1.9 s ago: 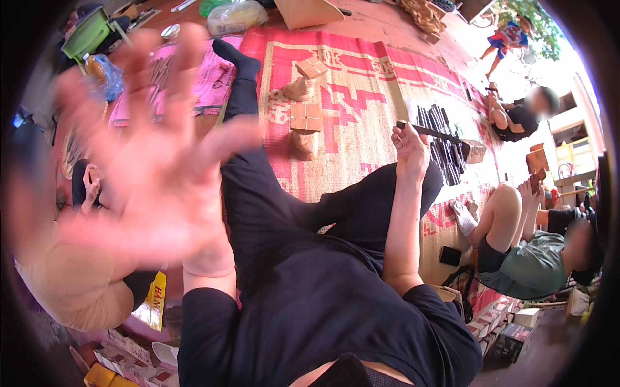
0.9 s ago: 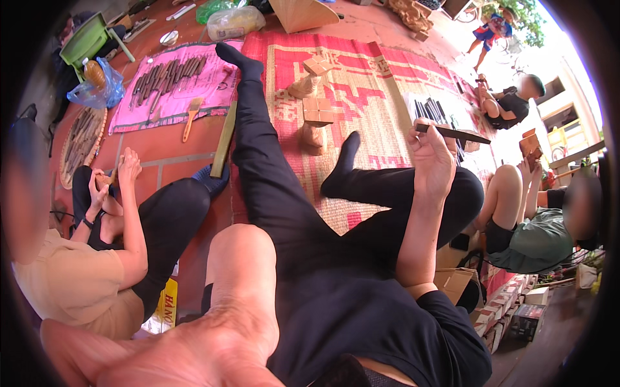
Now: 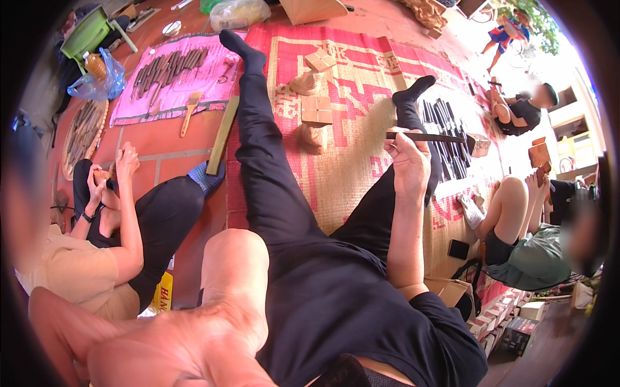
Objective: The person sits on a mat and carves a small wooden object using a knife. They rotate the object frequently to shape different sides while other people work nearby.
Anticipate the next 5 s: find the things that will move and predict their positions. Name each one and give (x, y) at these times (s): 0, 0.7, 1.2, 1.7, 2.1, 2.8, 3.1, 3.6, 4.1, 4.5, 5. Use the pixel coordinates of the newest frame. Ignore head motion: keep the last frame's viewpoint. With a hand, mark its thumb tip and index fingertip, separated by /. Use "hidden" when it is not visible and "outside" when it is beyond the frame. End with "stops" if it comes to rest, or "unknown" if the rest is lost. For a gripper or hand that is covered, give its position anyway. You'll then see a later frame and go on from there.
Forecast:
flat dark steel carving knife: (425, 137) (393, 136) (365, 133) (364, 133) (364, 132) (350, 131) (349, 131) (346, 129) (346, 128) (348, 132) (350, 133)
wooden figurine with square block end: (316, 123) (316, 123) (323, 122) (321, 130) (321, 133) (333, 133) (333, 133) (331, 132) (327, 135) (334, 136) (334, 136)
right hand: (402, 136)/(403, 133) (372, 138)/(374, 135) (349, 136)/(349, 136) (347, 137)/(347, 136) (345, 135)/(345, 136) (335, 135)/(333, 134) (332, 137)/(331, 136) (330, 136)/(330, 137) (325, 139)/(324, 139) (330, 137)/(330, 136) (331, 137)/(332, 137)

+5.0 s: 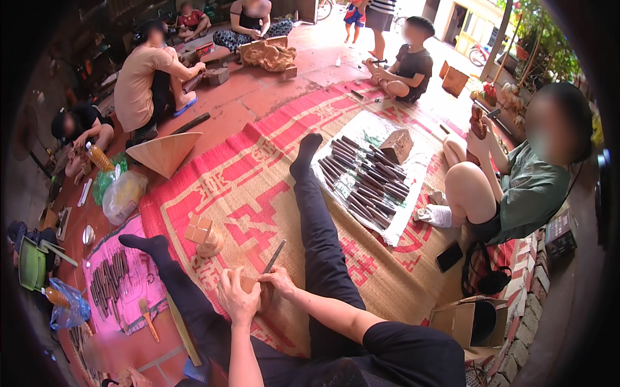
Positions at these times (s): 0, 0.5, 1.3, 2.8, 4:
wooden figurine with square block end: (256, 289) (255, 290) (255, 290) (254, 287) (252, 301)
left hand: (254, 286)/(241, 270) (255, 285)/(242, 271) (256, 286)/(242, 271) (255, 286)/(243, 271) (261, 314)/(245, 300)

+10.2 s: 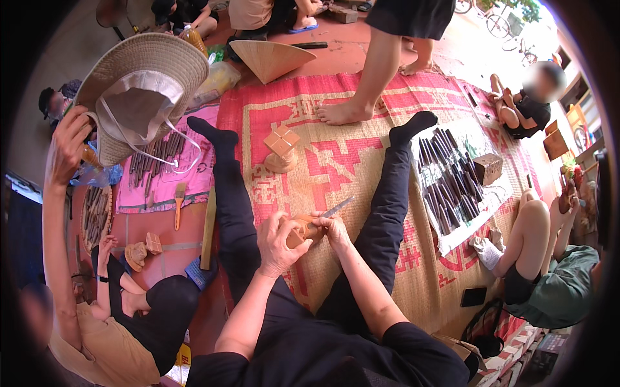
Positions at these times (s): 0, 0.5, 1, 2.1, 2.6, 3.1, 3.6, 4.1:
left hand: (308, 241)/(297, 228) (304, 239)/(293, 228) (302, 237)/(290, 226) (295, 229)/(282, 219) (296, 232)/(284, 221) (294, 233)/(282, 222) (299, 233)/(287, 222) (298, 234)/(288, 223)

